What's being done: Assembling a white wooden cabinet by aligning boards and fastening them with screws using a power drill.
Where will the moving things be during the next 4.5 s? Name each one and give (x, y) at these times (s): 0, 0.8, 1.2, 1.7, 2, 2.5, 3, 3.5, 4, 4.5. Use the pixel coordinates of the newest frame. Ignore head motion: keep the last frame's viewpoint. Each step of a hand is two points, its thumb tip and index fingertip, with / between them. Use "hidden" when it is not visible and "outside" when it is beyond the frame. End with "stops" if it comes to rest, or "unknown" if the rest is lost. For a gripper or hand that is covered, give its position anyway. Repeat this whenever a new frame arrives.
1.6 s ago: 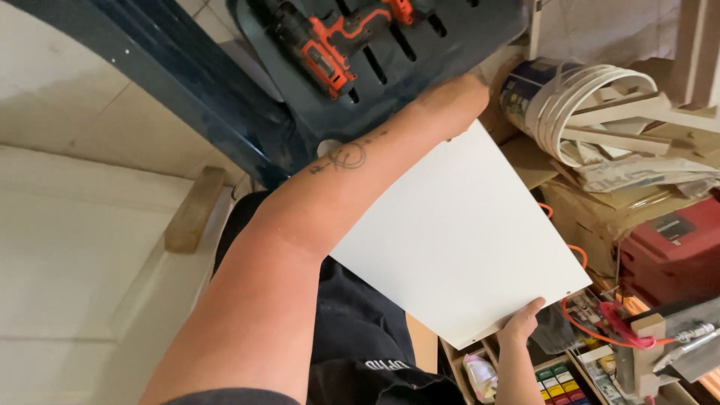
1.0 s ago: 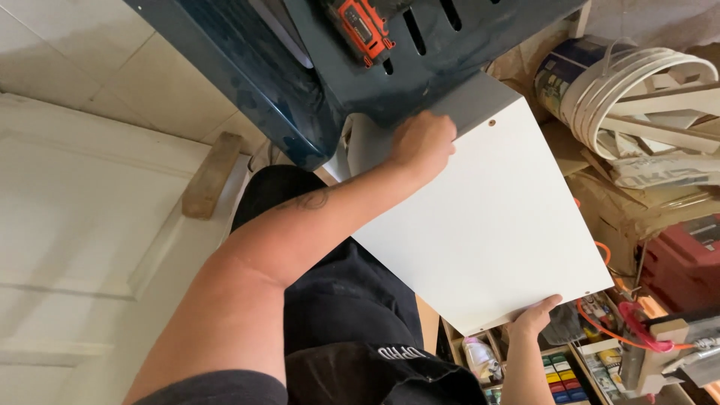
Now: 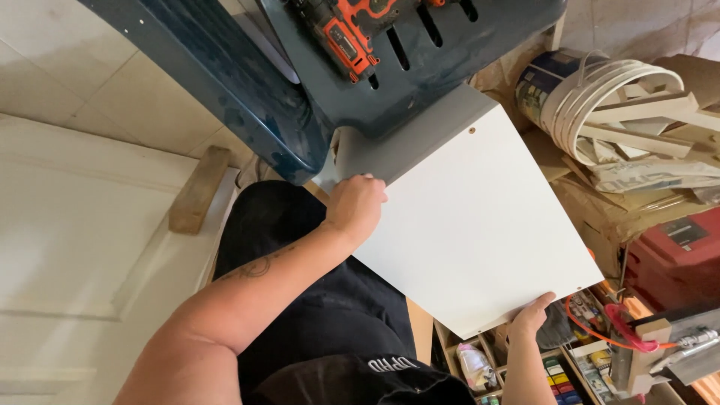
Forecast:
left hand: (371, 197)/(380, 204) (477, 110)/(479, 109) (465, 100)/(484, 103) (471, 128)/(479, 111) (469, 114)/(479, 112) (466, 117)/(476, 114) (460, 109)/(474, 118) (488, 113)/(502, 116) (493, 107)/(504, 113) (495, 111)/(506, 108)

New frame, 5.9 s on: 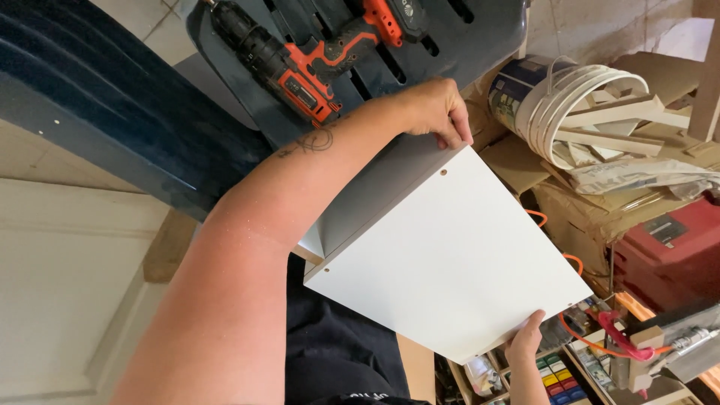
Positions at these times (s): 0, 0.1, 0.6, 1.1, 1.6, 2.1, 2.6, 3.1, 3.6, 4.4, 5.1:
orange and black cordless drill: (313, 68) (313, 68) (313, 68) (313, 68) (313, 68) (313, 68) (313, 68) (313, 68) (313, 68) (313, 68) (308, 51)
left hand: (458, 151)/(469, 142) (458, 151)/(468, 143) (460, 151)/(467, 142) (450, 150)/(464, 148) (452, 153)/(459, 148) (450, 152)/(460, 147) (451, 153)/(461, 144) (455, 152)/(463, 144) (452, 150)/(463, 143) (455, 148)/(467, 142) (354, 82)/(359, 80)
right hand: (544, 310)/(526, 319) (544, 310)/(524, 320) (544, 311)/(522, 320) (544, 310)/(522, 318) (542, 309)/(522, 318) (540, 310)/(521, 317) (524, 307)/(520, 312) (517, 311)/(518, 310) (518, 308)/(519, 310) stops

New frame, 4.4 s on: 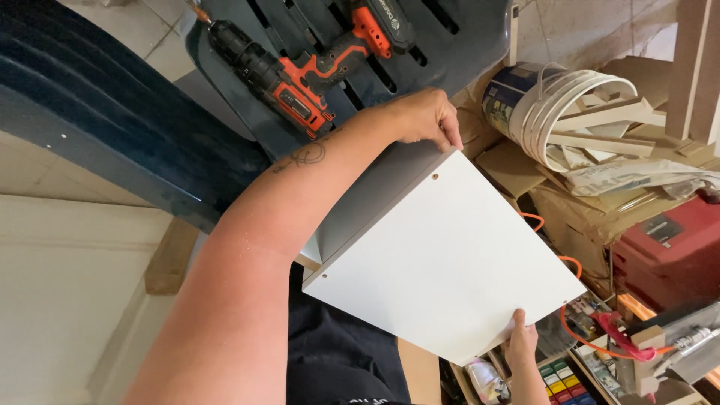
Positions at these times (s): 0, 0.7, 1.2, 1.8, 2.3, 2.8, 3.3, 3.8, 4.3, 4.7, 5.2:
white board with corner holes: (446, 263) (444, 259) (439, 257) (440, 259) (436, 258) (435, 266) (443, 279) (454, 283) (452, 285) (440, 285) (437, 284)
orange and black cordless drill: (306, 81) (300, 63) (331, 77) (381, 143) (380, 263) (394, 254) (390, 259) (393, 263) (393, 256) (408, 255) (423, 260)
left hand: (447, 152)/(459, 146) (347, 91)/(352, 89) (319, 70)/(326, 70) (327, 185)/(350, 188) (375, 281)/(363, 249) (391, 271)/(392, 237) (404, 271)/(395, 249) (407, 274)/(401, 255) (406, 272)/(401, 255) (424, 280)/(426, 201) (445, 280)/(433, 236)
right hand: (520, 309)/(521, 313) (518, 307)/(518, 310) (515, 307)/(519, 310) (512, 305)/(516, 312) (508, 306)/(512, 307) (495, 303)/(500, 303) (507, 305)/(516, 304) (517, 307)/(529, 300) (516, 311)/(525, 306) (505, 311)/(506, 314) (501, 311)/(502, 312)

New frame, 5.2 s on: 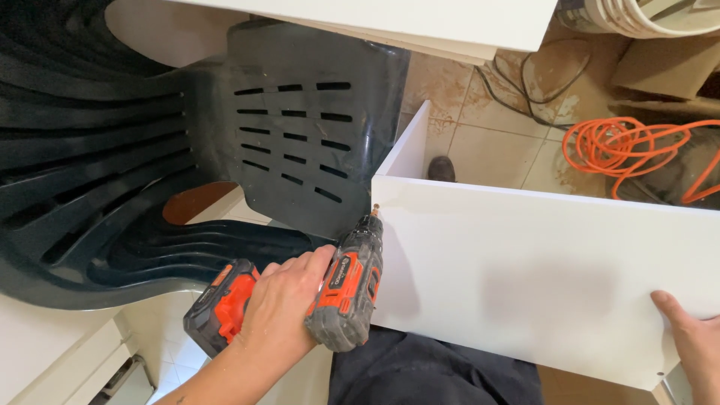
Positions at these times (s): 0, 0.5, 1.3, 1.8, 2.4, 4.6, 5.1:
white board with corner holes: (540, 279) (536, 280) (533, 280) (532, 281) (532, 280) (543, 261) (547, 261)
orange and black cordless drill: (326, 292) (323, 283) (322, 277) (321, 274) (314, 288) (309, 181) (309, 181)
left hand: (346, 303)/(333, 271) (339, 296)/(332, 263) (341, 294)/(332, 259) (333, 284)/(327, 262) (330, 302)/(330, 261) unknown
right hand: (657, 291)/(677, 289) (653, 293)/(669, 293) (646, 293)/(639, 314) (645, 293)/(641, 317) (648, 295)/(682, 280) (642, 278)/(711, 261) (653, 279)/outside

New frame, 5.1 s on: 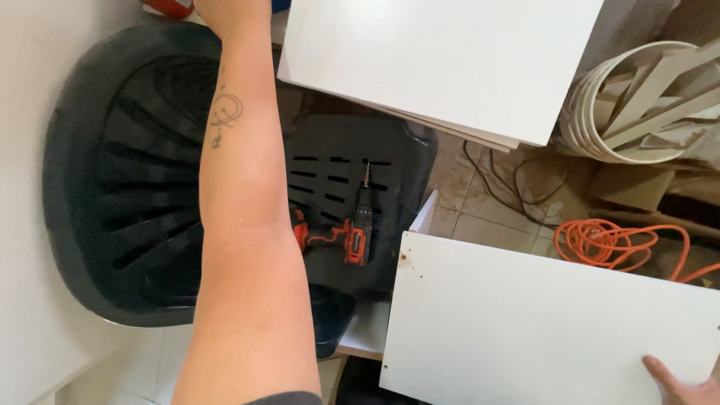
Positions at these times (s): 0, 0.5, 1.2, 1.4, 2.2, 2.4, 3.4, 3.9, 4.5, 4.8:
white board with corner holes: (551, 335) (537, 343) (540, 340) (539, 340) (534, 335) (534, 337) hidden hidden (542, 336) (548, 329)
yellow cordless drill: hidden hidden hidden hidden hidden hidden hidden hidden (179, 98) (282, 229)
right hand: (646, 354)/(703, 340) (640, 359)/(675, 370) (641, 361)/(673, 360) (639, 360)/(670, 362) (641, 360)/(666, 365) (641, 359)/(668, 368) unknown

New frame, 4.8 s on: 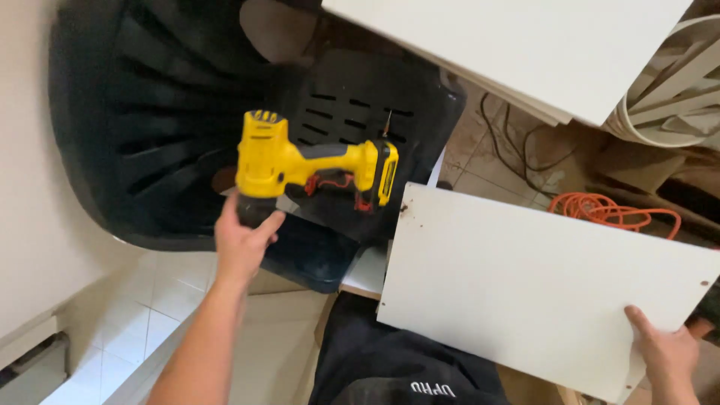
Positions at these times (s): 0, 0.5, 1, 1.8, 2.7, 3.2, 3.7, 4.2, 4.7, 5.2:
white board with corner holes: (538, 287) (539, 275) (530, 275) (524, 269) (522, 269) (521, 275) (513, 274) (501, 279) (481, 281) (472, 273)
yellow cordless drill: (304, 163) (313, 135) (315, 139) (329, 138) stops
left hand: (283, 211)/(259, 192) (322, 167)/(304, 166) (331, 180)/(304, 178) (414, 215)/(406, 217) (413, 210)/(406, 214) (413, 208)/(405, 214) (415, 210)/(410, 219) (417, 208)/(409, 211) (406, 311)/(389, 306) (382, 306)/(383, 307)
right hand: (631, 307)/(662, 315) (636, 304)/(664, 324) (632, 309)/(654, 317) (628, 302)/(647, 309) (640, 302)/(660, 320) (626, 303)/(639, 318) (650, 307)/(664, 328) (430, 184)/(437, 174) (437, 180)/(441, 172) (436, 185)/(438, 176)

